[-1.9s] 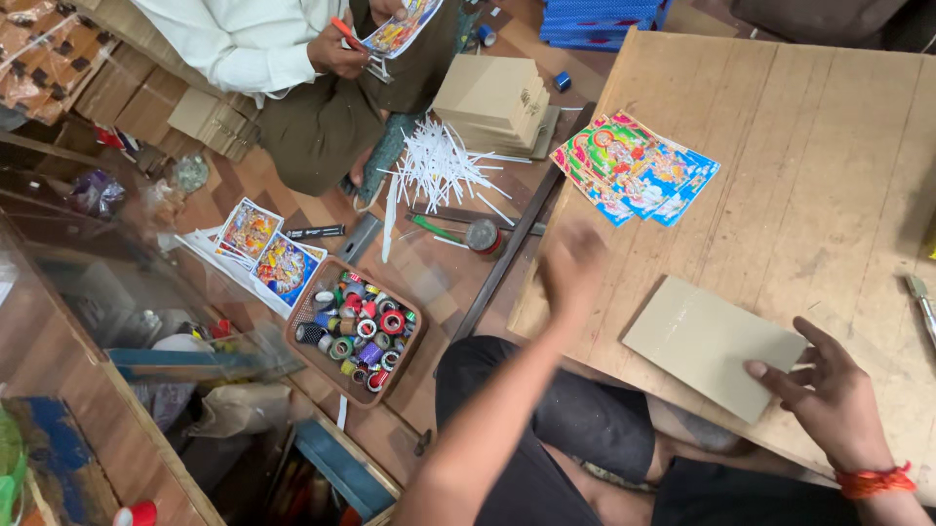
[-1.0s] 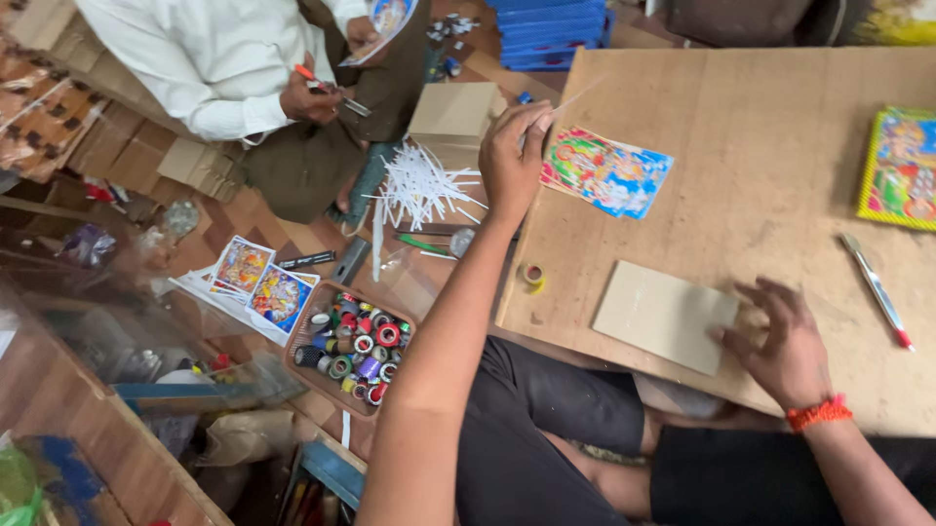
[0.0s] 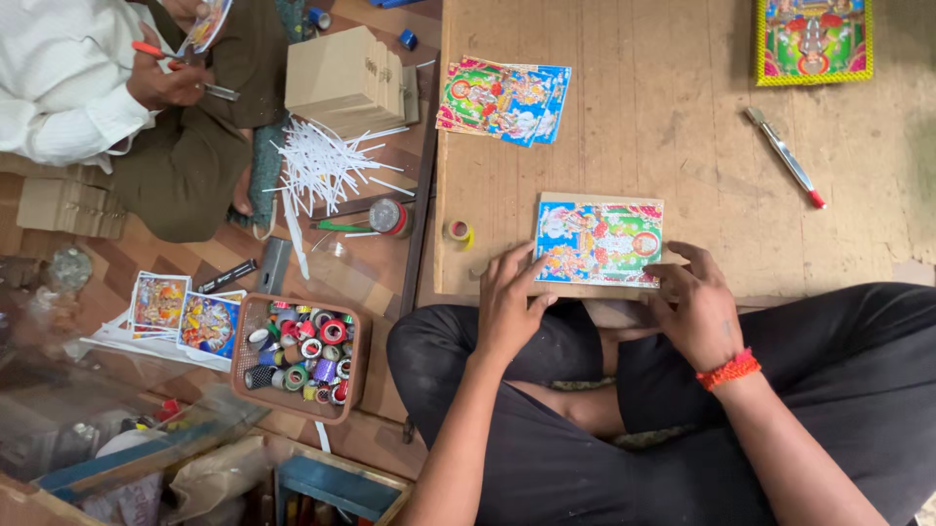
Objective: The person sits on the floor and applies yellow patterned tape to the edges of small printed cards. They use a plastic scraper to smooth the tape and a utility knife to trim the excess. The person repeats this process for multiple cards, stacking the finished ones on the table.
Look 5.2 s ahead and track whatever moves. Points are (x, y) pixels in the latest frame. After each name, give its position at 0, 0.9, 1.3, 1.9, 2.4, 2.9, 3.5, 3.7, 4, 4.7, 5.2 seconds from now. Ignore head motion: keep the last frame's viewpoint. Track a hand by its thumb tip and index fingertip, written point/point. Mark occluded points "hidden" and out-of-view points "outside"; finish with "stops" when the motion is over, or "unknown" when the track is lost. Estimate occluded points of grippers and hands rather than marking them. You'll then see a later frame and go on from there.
clear rectangular glass pane: hidden hidden hidden hidden hidden outside (899, 154) (856, 154) (569, 235) (574, 235) (581, 245)
left hand: (554, 300)/(546, 253) (537, 272)/(539, 257) (539, 271)/(538, 261) (549, 277)/(543, 253) (551, 279)/(543, 255) (603, 292)/(597, 262) (549, 297)/(536, 267) (527, 285)/(508, 252) (536, 279)/(511, 232) (540, 274)/(538, 254) (531, 271)/(532, 252)

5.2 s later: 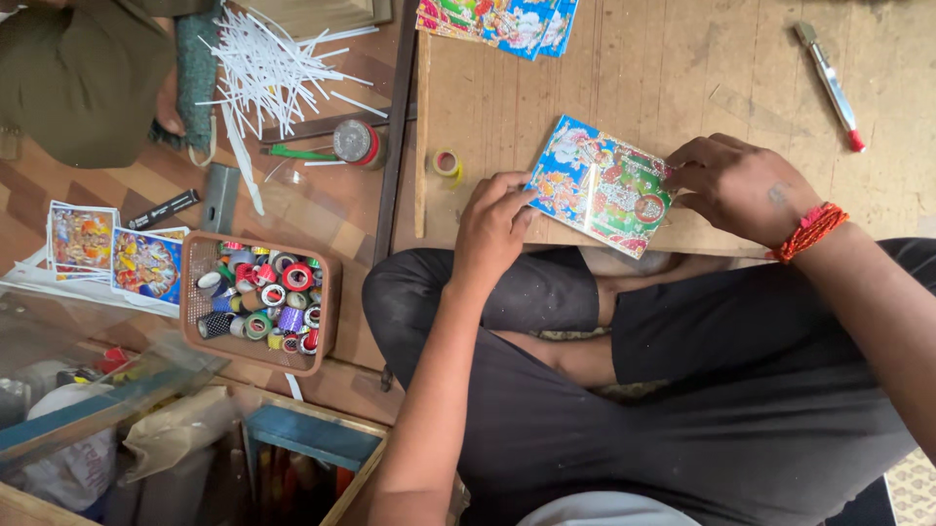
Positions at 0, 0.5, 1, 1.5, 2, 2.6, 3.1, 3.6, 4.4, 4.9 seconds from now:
yellow patterned tape roll: (446, 165) (446, 165) (446, 165) (446, 165) (602, 267) (643, 303) (674, 325) (669, 343) (668, 335) (640, 318)
left hand: (533, 213)/(535, 192) (539, 214)/(533, 191) (540, 211)/(531, 186) (509, 201)/(500, 171) (598, 268)/(596, 222) (624, 328)/(618, 296) (658, 342)/(660, 313) (645, 344)/(645, 335) (646, 360)/(658, 325) (630, 323)/(617, 321)
right hand: (680, 201)/(666, 181) (679, 204)/(677, 187) (680, 204)/(675, 181) (701, 199)/(690, 167) (667, 291)/(667, 263) (652, 321)/(665, 308) (678, 333)/(697, 354) (677, 358)/(691, 376) (664, 344)/(681, 354) (646, 333)/(666, 303)

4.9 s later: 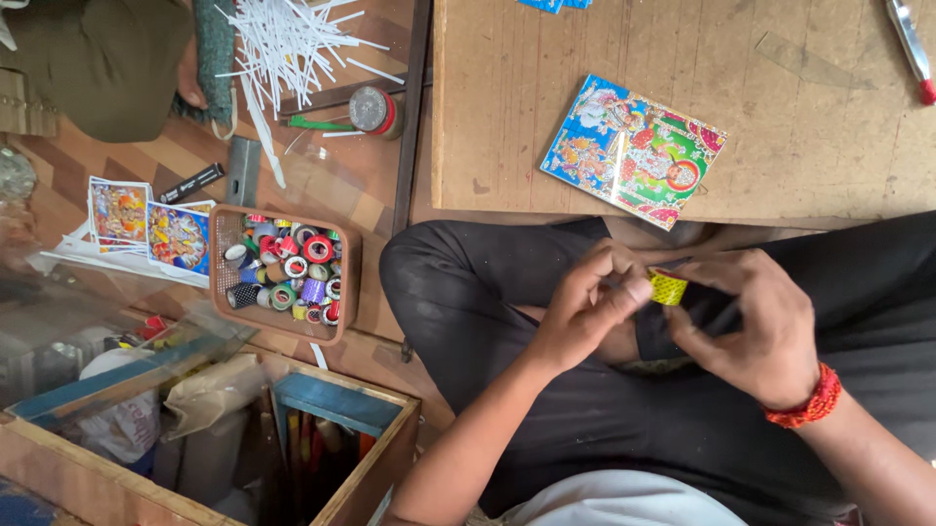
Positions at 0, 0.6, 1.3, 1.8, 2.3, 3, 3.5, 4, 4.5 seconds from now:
yellow patterned tape roll: (667, 288) (692, 251) (689, 248) (690, 243) (688, 247) hidden hidden hidden hidden
left hand: (654, 291)/(640, 290) (538, 168)/(532, 173) stops
right hand: (671, 303)/(694, 270) (692, 274)/(688, 246) (688, 266)/(678, 233) (697, 264)/(675, 224) (697, 266)/(677, 227) (666, 221)/(660, 183) stops

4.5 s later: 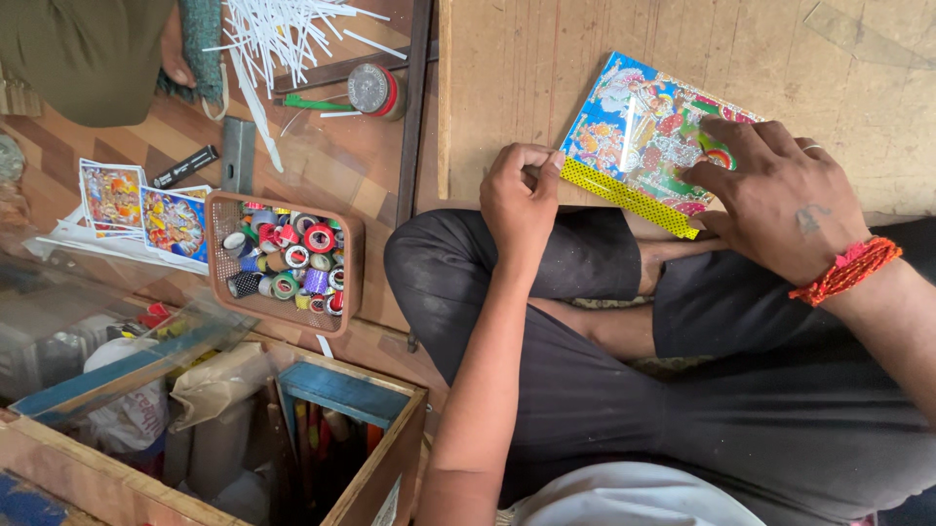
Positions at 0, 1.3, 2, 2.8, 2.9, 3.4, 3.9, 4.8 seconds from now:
blue and green printed deity card: (657, 139) (659, 142) (671, 174) (670, 174) (669, 175) (665, 171) (666, 180) (672, 237)
clear rectangular glass pane: (657, 139) (659, 142) (671, 174) (670, 174) (669, 175) (665, 171) (666, 180) (672, 237)
left hand: (557, 151)/(548, 160) (592, 146)/(572, 115) (610, 216)/(605, 172) (605, 234)/(607, 181) (601, 234)/(607, 182) (563, 212)/(602, 185) (557, 221)/(595, 189) (647, 193)/(633, 163)
right hand: (701, 220)/(687, 175) (721, 206)/(689, 177) (716, 237)/(706, 196) (709, 240)/(706, 198) (721, 245)/(703, 197) (624, 225)/(603, 143) (591, 253)/(611, 219) (693, 250)/(717, 228)

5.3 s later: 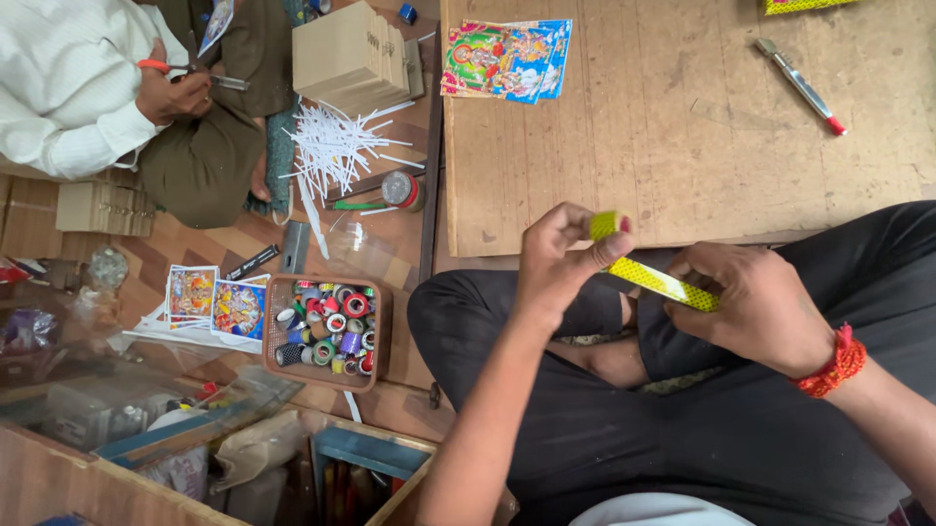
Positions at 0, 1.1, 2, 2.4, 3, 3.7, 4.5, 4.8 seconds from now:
blue and green printed deity card: (658, 286) (745, 280) (717, 283) (719, 307) (720, 320) (651, 272) stops
clear rectangular glass pane: (658, 286) (745, 280) (717, 283) (719, 307) (720, 320) (651, 272) stops
yellow patterned tape roll: (608, 225) (620, 246) (596, 236) (580, 245) (590, 255) (654, 224) (547, 210) (549, 212)
left hand: (625, 240)/(611, 225) (669, 284)/(616, 214) (666, 273)/(592, 203) (652, 294)/(572, 212) (663, 307)/(587, 223) (658, 288)/(647, 233) (598, 225)/(549, 185) (601, 224)/(550, 185)
right hand: (670, 307)/(675, 279) (677, 280)/(674, 246) (799, 292)/(817, 285) (822, 328)/(818, 302) (816, 335)/(861, 342) (653, 297)/(655, 277) stops

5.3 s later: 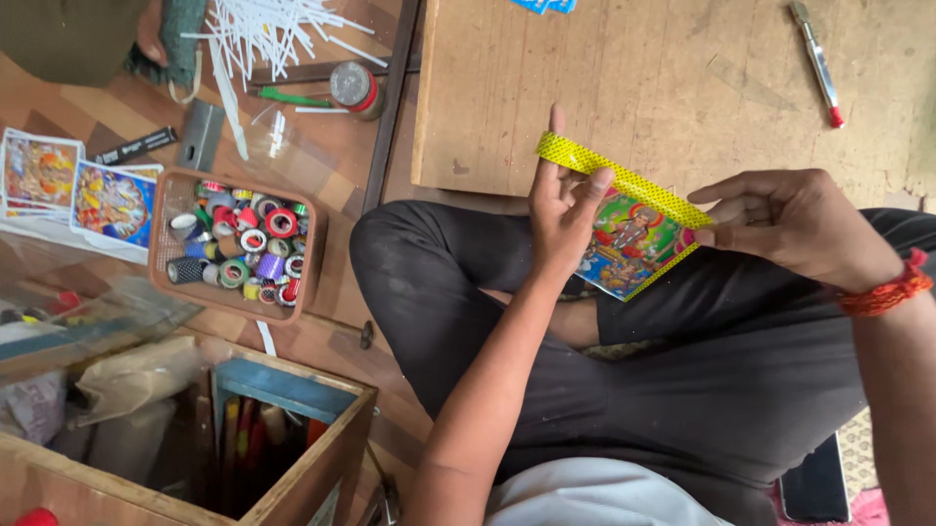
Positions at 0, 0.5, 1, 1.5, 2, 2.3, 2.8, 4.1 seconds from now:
blue and green printed deity card: (635, 238) (637, 238) (632, 244) (609, 258) (622, 257) (621, 261) stops
clear rectangular glass pane: (635, 238) (637, 238) (632, 244) (609, 258) (622, 257) (621, 261) stops
yellow patterned tape roll: (554, 148) (559, 142) (546, 154) (528, 172) (529, 176) (522, 185) stops
clear plastic scraper strip: (749, 85) (749, 85) (749, 85) (749, 85) (749, 85) (745, 109) (737, 167) (698, 220)
left hand: (608, 171)/(558, 114) (604, 157)/(561, 107) (611, 187)/(556, 120) (588, 192)/(530, 134) (591, 193)/(527, 133) (590, 206)/(522, 148) (618, 237)/(526, 160) (613, 233)/(522, 154)
right hand: (710, 234)/(697, 203) (624, 180)/(628, 160) (650, 204)/(646, 211) (632, 252)/(608, 202) (759, 231)/(781, 191) (757, 98)/(762, 59) (707, 205)/(731, 182) (670, 234)/(720, 234)

